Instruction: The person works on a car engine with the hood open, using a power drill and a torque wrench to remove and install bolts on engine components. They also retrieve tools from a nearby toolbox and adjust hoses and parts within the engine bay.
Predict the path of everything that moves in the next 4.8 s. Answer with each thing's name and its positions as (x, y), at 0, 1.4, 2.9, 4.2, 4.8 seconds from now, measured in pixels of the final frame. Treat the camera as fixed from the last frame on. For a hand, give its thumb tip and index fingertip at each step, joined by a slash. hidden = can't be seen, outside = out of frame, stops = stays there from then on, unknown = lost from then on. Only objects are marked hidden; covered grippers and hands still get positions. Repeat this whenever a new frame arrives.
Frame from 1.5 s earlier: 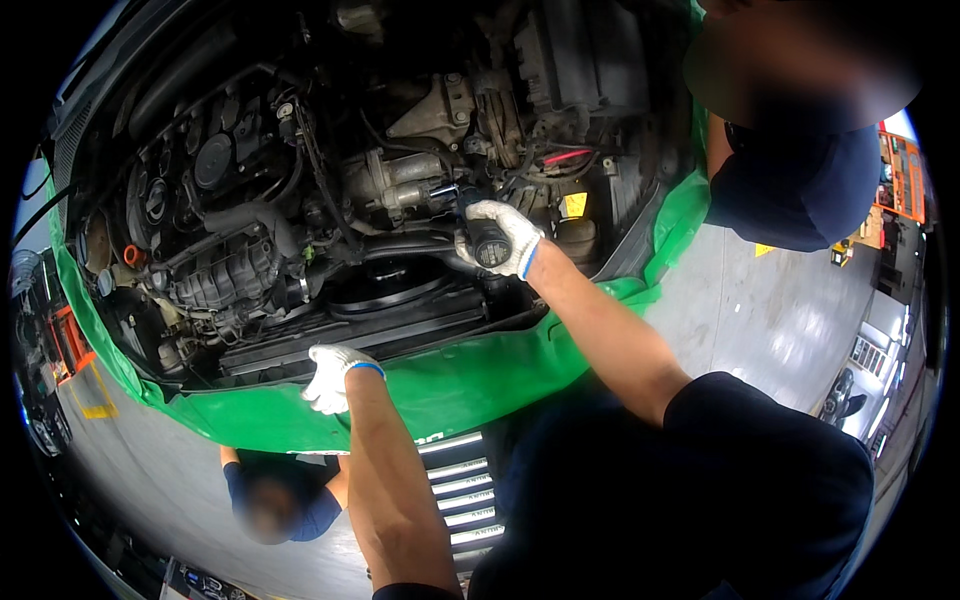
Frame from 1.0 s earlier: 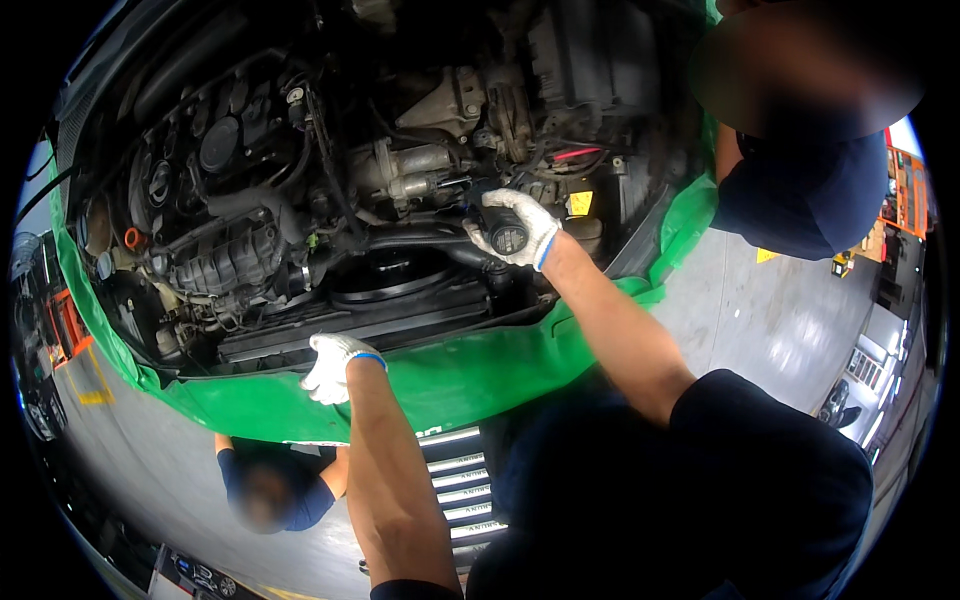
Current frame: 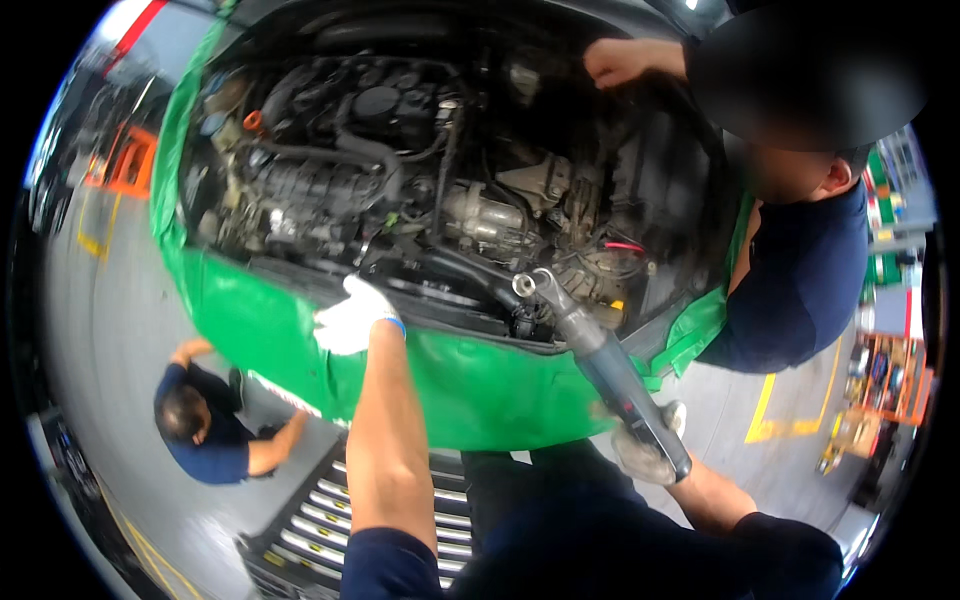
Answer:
blue-gray cordless ratchet wrench: (605, 364) outside outside hidden hidden
left hand: (345, 281)/(315, 317) outside outside (327, 274)/(303, 325) (329, 282)/(303, 322)
right hand: (676, 410)/(589, 408) outside outside (506, 256)/(519, 242) (517, 254)/(525, 246)

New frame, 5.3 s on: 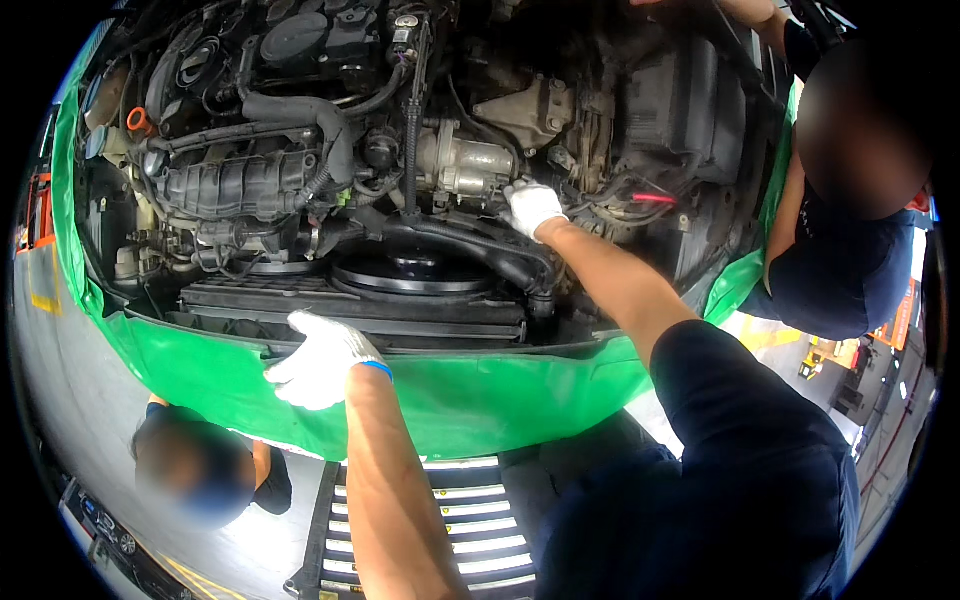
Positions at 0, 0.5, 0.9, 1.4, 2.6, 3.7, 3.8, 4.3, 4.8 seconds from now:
left hand: (289, 320)/(273, 379) (281, 318)/(275, 376) (286, 314)/(274, 373) (281, 325)/(276, 378) (282, 297)/(270, 374) outside outside/(496, 598) (474, 599)/(479, 598) outside
right hand: (504, 215)/(513, 198) (499, 205)/(508, 195) (517, 216)/(525, 197) (525, 240)/(506, 225) (560, 361)/(551, 316) (568, 348)/(569, 303) (576, 386)/(573, 345) (574, 453)/(561, 437) (558, 543)/(543, 534)

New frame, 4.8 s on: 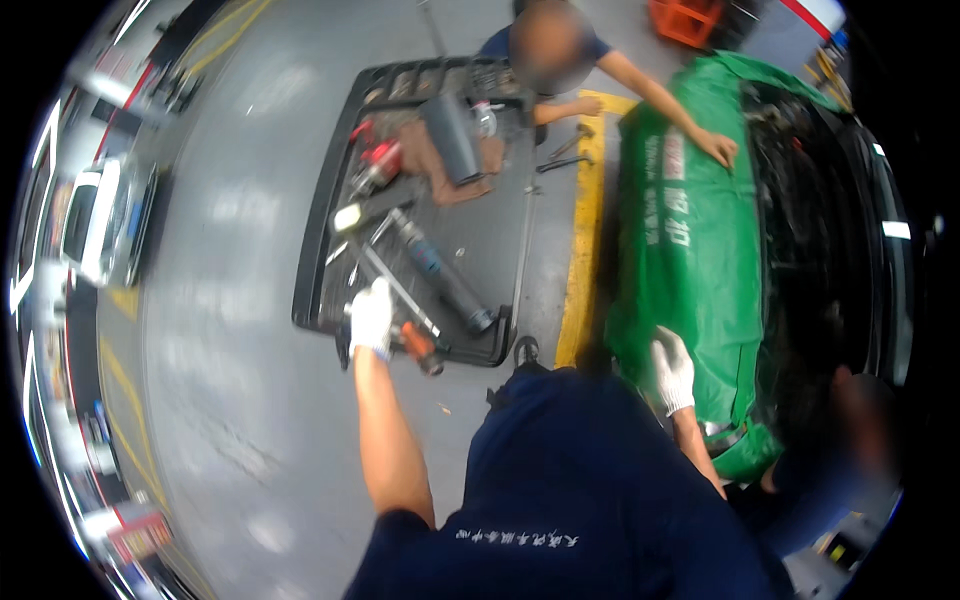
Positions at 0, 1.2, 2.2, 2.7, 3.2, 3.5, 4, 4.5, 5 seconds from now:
long screwdriver with orange-black handle: (402, 325) (771, 393) (769, 369) (778, 368) (777, 368) (786, 361) (793, 361) (748, 293) (424, 325)
left hand: (381, 280)/(394, 302) (754, 298)/(751, 291) (766, 219)/(760, 217) (765, 215)/(758, 211) (764, 215)/(757, 211) (760, 215)/(755, 211) (765, 222)/(760, 217) (745, 254)/(738, 249) (415, 302)/(413, 297)
right hand: (656, 345)/(659, 330) (763, 411)/(759, 415) (767, 376)/(764, 379) (779, 374)/(780, 368) (779, 369)/(780, 373) (789, 362)/(784, 371) (796, 362)/(791, 371) (735, 315)/(746, 299) (678, 339)/(677, 310)

